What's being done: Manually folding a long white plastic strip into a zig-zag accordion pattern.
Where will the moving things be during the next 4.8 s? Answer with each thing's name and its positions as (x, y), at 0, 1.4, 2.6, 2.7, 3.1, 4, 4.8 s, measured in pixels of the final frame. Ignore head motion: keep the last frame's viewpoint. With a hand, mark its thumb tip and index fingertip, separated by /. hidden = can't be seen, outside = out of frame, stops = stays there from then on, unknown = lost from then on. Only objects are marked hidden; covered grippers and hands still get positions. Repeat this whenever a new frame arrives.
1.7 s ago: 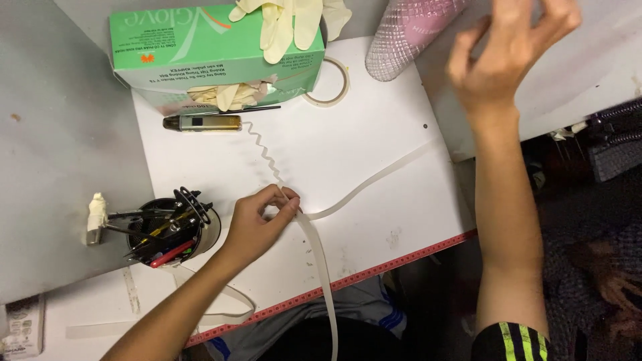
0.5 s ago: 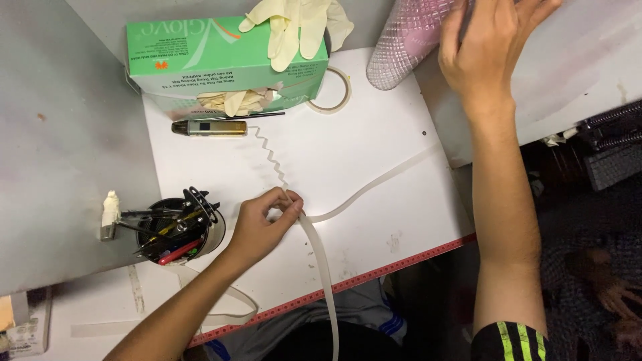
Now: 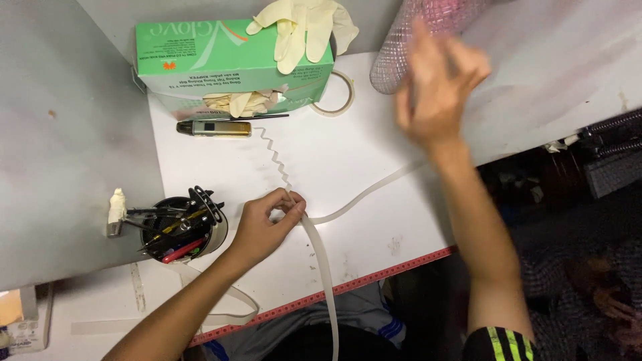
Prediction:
white plastic strip with zig-zag folds: (305, 220) (303, 200) (302, 235) (300, 238) (306, 232) (301, 219) (308, 208)
left hand: (303, 205)/(292, 217) (284, 193)/(284, 189) (280, 208)/(287, 186) (286, 212)/(292, 188) (285, 212)/(298, 200) (271, 210)/(288, 205) (290, 213)/(292, 206)
right hand: (409, 79)/(408, 53) (294, 206)/(300, 209) (294, 215)/(284, 227) (292, 218)/(283, 230) (302, 214)/(282, 220) (293, 224)/(293, 222) (347, 209)/(339, 204)

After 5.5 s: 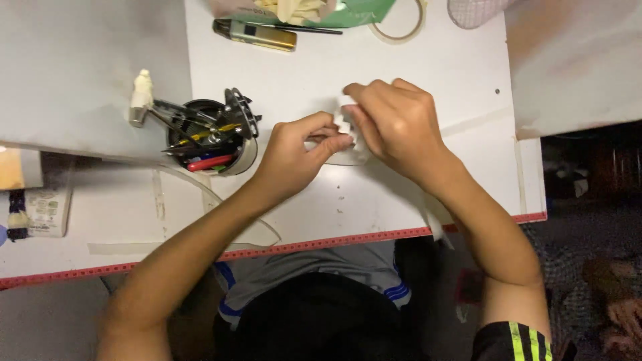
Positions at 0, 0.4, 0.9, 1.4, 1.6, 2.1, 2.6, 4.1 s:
white plastic strip with zig-zag folds: (346, 120) (341, 105) (343, 105) (357, 123) (355, 127) (354, 143) (337, 142) (342, 148)
left hand: (348, 136)/(349, 128) (335, 127)/(338, 136) (322, 119)/(329, 142) (336, 140)/(351, 117) (342, 154)/(354, 123) (346, 162)/(358, 131) (332, 144)/(341, 134) (317, 133)/(340, 149)
right hand: (351, 103)/(346, 94) (363, 109)/(350, 104) (372, 98)/(370, 127) (378, 103)/(375, 131) (375, 103)/(370, 137) (366, 116)/(359, 140) (346, 143)/(347, 153) (351, 132)/(354, 145)

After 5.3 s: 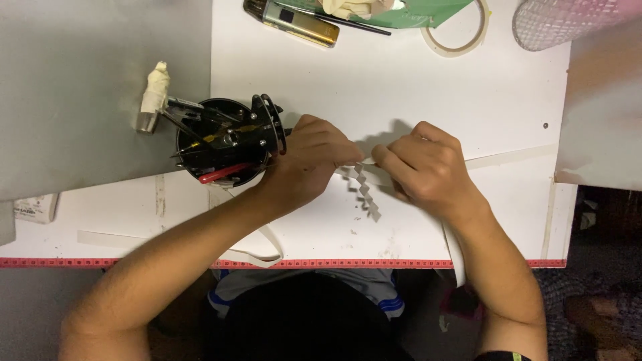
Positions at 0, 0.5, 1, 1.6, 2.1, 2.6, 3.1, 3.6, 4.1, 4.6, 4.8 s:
left hand: (343, 146)/(363, 163) (351, 152)/(365, 161) (351, 150)/(361, 158) (345, 148)/(354, 166) (350, 158)/(354, 174) (353, 159)/(357, 167) (351, 156)/(359, 162) (343, 156)/(359, 164) (339, 148)/(357, 159) (334, 142)/(351, 158) (337, 147)/(352, 162)
right hand: (375, 147)/(382, 162) (363, 158)/(371, 165) (359, 164)/(366, 169) (382, 145)/(372, 158) (376, 146)/(369, 162) (377, 149)/(370, 167) (371, 147)/(370, 159) (368, 154)/(382, 162) (360, 158)/(366, 161) (372, 140)/(378, 152) (374, 140)/(376, 157)

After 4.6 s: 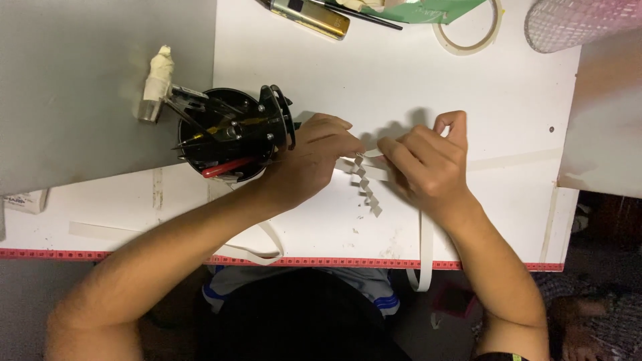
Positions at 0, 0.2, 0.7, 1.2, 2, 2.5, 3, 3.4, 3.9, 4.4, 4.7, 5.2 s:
white plastic strip with zig-zag folds: (363, 155) (364, 160) (370, 152) (371, 134) (377, 130) (369, 142) (375, 161) (367, 169) (367, 177) (364, 181) (363, 180) (365, 175)
left hand: (342, 139)/(358, 155) (344, 144)/(359, 160) (360, 153)/(379, 140) (359, 150)/(374, 119) (362, 146)/(376, 119) (362, 147)/(373, 130) (368, 163)/(380, 153) (360, 155)/(369, 167) (363, 161)/(364, 178) (360, 165)/(360, 177) (364, 167)/(366, 176) (359, 163)/(364, 175)
right hand: (381, 139)/(386, 151) (383, 138)/(384, 155) (399, 133)/(397, 141) (393, 129)/(389, 129) (396, 126)/(388, 123) (399, 130)/(380, 136) (402, 137)/(388, 150) (386, 147)/(384, 161) (375, 154)/(379, 168) (368, 162)/(375, 176) (365, 166)/(375, 180) (368, 164)/(365, 164)

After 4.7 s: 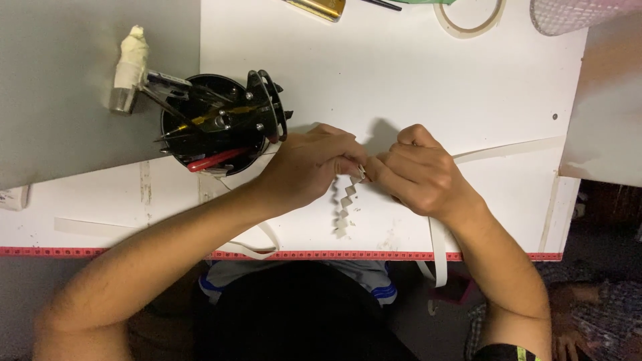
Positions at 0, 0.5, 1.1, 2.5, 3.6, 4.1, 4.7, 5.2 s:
white plastic strip with zig-zag folds: (360, 172) (362, 167) (359, 159) stops
left hand: (361, 159)/(362, 169) (356, 154)/(360, 167) (355, 150)/(363, 147) (346, 150)/(359, 166) (343, 148)/(355, 161) (347, 148)/(357, 149) (341, 145)/(358, 163) (332, 146)/(358, 164)
right hand: (362, 157)/(372, 172) (365, 156)/(362, 155) (365, 151)/(363, 156) (388, 139)/(381, 154) (379, 150)/(368, 154) (373, 147)/(364, 148) (365, 146)/(375, 158) (373, 146)/(375, 161)

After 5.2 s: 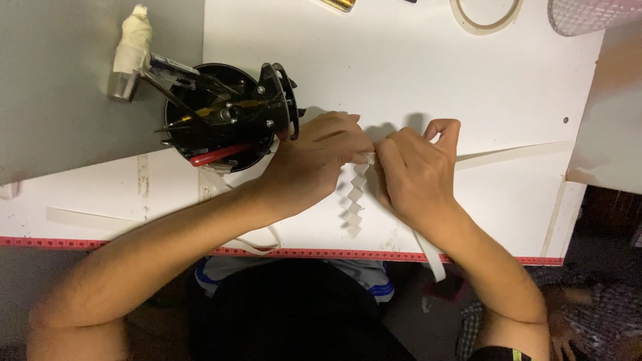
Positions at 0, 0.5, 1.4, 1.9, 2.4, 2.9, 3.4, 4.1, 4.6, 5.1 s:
white plastic strip with zig-zag folds: (368, 158) (368, 161) (374, 157) (388, 136) (381, 158) (376, 161) (377, 161) (374, 165) stops
left hand: (341, 142)/(366, 161) (356, 148)/(363, 163) (372, 143)/(381, 142) (379, 158)/(386, 134) (371, 166)/(378, 156) (367, 151)/(376, 163) (364, 153)/(373, 161) (365, 152)/(379, 165) (368, 155)/(374, 173) (366, 151)/(374, 169)
right hand: (382, 144)/(383, 158) (379, 151)/(384, 161) (397, 146)/(391, 155) (431, 123)/(410, 117) (412, 132)/(406, 144) (403, 147)/(383, 142) (388, 155)/(379, 154) (382, 159)/(380, 169) (383, 171)/(384, 175) (385, 167)/(380, 172)

